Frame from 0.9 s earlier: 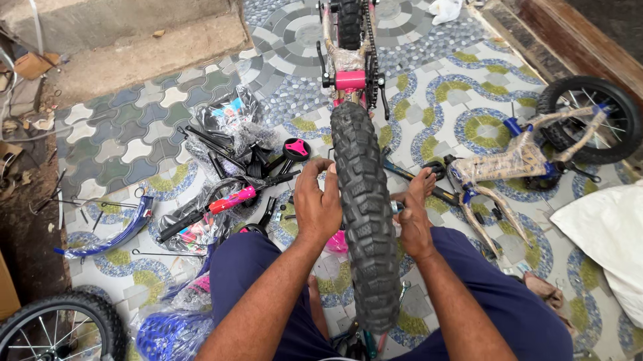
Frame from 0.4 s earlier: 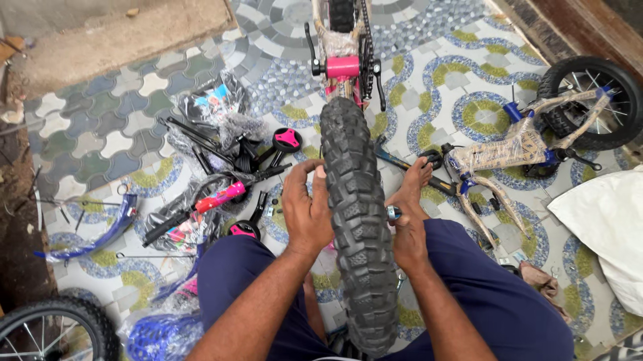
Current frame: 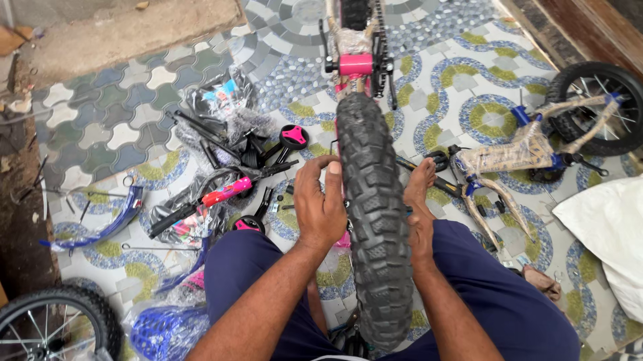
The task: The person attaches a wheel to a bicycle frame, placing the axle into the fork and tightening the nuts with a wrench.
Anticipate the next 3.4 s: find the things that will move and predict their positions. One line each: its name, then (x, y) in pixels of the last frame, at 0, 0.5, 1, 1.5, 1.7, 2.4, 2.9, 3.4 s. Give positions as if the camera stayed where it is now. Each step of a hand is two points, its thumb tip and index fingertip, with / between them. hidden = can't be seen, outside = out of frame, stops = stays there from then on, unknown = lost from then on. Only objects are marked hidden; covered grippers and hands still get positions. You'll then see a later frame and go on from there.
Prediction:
silver wrench: (393, 240) (372, 284) (342, 344) (321, 307) (327, 305) (314, 340) (363, 268) (401, 212)
left hand: (334, 164)/(335, 161) (341, 185)/(332, 170) (331, 279)/(356, 258) (334, 204)/(343, 219) (338, 201)/(337, 207) (318, 219)/(339, 211) (396, 311)/(343, 243) (411, 267)/(356, 186)
right hand: (411, 212)/(395, 202) (452, 216)/(439, 213) (379, 345)/(387, 322) (448, 316)/(455, 301) (440, 316)/(445, 300) (426, 318)/(425, 301) (436, 252)/(418, 242) (413, 211)/(442, 174)

